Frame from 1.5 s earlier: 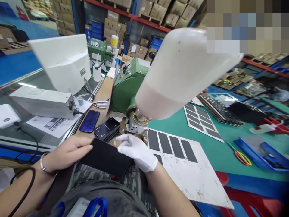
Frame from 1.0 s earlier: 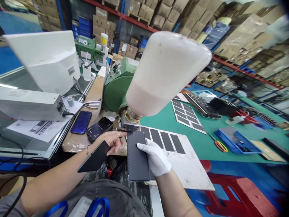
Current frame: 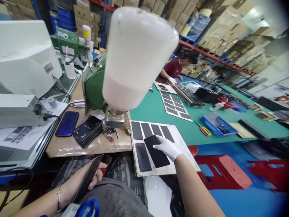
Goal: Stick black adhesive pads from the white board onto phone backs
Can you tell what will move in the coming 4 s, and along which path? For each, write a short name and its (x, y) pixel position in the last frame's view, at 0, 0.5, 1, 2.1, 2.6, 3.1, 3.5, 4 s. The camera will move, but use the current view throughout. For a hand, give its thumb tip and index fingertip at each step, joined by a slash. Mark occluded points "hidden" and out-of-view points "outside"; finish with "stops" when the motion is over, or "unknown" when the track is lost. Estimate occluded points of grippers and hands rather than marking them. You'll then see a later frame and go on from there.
black phone back panel: (88, 179) (104, 163) (104, 157) (133, 143) (96, 137) (94, 146) (122, 153) (76, 160)
black phone back panel: hidden hidden hidden (90, 172) (80, 178) (68, 186) (106, 153) hidden
left hand: (98, 164)/(106, 167) (108, 178)/(110, 149) (106, 173)/(109, 141) (114, 141)/(119, 147) unknown
right hand: (152, 145)/(151, 137) (135, 143)/(130, 145) (114, 150)/(104, 143) (143, 138)/(144, 138) (112, 132)/(108, 137) (117, 136)/(109, 140) (133, 135)/(123, 132) (81, 141)/(81, 141)

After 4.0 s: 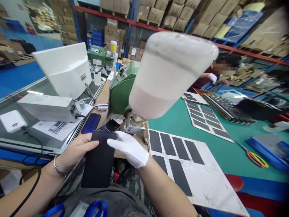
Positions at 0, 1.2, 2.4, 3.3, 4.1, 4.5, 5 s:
black phone back panel: (99, 159) (96, 141) (108, 156) (196, 183) stops
black phone back panel: hidden (45, 170) (61, 158) (90, 167) (148, 152) (133, 144) (105, 145)
left hand: (102, 142)/(105, 142) (79, 144)/(77, 141) (86, 133)/(102, 131) (108, 143)/(121, 151) (136, 152)/(137, 147) (122, 144)/(123, 142) (98, 148)/(97, 139)
right hand: (106, 142)/(105, 143) (112, 139)/(108, 136) (108, 144)/(106, 136) (192, 169)/(200, 160) (159, 151)/(161, 169) (144, 145)/(147, 162) (121, 149)/(113, 144)

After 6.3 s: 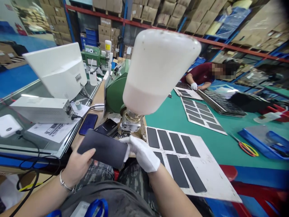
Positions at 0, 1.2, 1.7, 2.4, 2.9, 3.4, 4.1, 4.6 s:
black phone back panel: (103, 148) (108, 162) (146, 143) (96, 150) (141, 156) (101, 154) (216, 172) (209, 177)
bunch of black phone backs: (107, 127) (107, 127) (107, 127) (107, 127) (107, 127) (107, 127) (109, 133) (108, 133)
left hand: (96, 147)/(97, 142) (112, 157)/(112, 162) (135, 137)/(134, 145) (80, 145)/(84, 149) (126, 135)/(135, 142) (80, 133)/(97, 132) (109, 134)/(106, 131) (112, 132)/(106, 129)
right hand: (128, 137)/(120, 143) (114, 150)/(120, 146) (159, 143)/(154, 141) (113, 140)/(114, 142) (141, 146)/(136, 141) (103, 141)/(100, 134) (209, 165)/(206, 153) (198, 151)/(201, 149)

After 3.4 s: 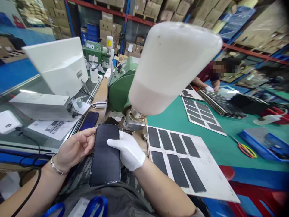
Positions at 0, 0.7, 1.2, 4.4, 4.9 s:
black phone back panel: (106, 155) (219, 174) (211, 180) stops
black phone back panel: hidden hidden hidden (122, 149) (137, 166)
bunch of black phone backs: (111, 121) (111, 132) (110, 132) hidden (122, 168)
left hand: (84, 132)/(101, 132) (111, 133)/(108, 130) (114, 131)/(108, 128) unknown
right hand: (108, 142)/(104, 134) (211, 167)/(208, 155) (200, 152)/(203, 150) (143, 150)/(133, 147) (158, 149)/(145, 154)

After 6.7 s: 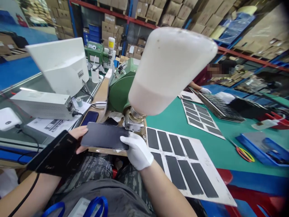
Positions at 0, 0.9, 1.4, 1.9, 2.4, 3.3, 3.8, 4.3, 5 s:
black phone back panel: (105, 136) (143, 157) (106, 155) (198, 160) (220, 181) stops
black phone back panel: hidden hidden hidden hidden hidden (137, 157) (149, 145) (91, 137) (139, 160)
bunch of black phone backs: hidden (101, 153) (53, 163) (103, 182) (122, 185) (114, 152) (111, 160) (48, 183) (124, 158)
right hand: (122, 138)/(117, 132) (143, 146)/(138, 140) (107, 145)/(103, 136) (195, 155)/(192, 144) (214, 165)/(230, 160) (146, 156)/(138, 149) (158, 144)/(153, 146) (103, 135)/(96, 133) (154, 145)/(140, 140)

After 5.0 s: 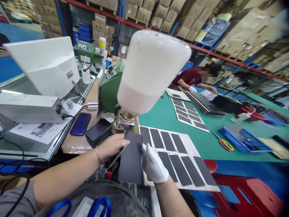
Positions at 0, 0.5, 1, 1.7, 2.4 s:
black phone back panel: (131, 158) (97, 156) (126, 154) (92, 136) (125, 163)
bunch of black phone backs: (116, 157) (64, 171) (94, 186) (38, 164) (92, 161)
left hand: (132, 143)/(133, 146) (95, 137)/(99, 136) (116, 165)/(117, 165) (76, 132)/(73, 144) (120, 141)/(122, 147)
right hand: (145, 143)/(132, 138) (103, 137)/(95, 138) (137, 144)/(142, 145) (108, 135)/(103, 130) (124, 155)/(124, 153)

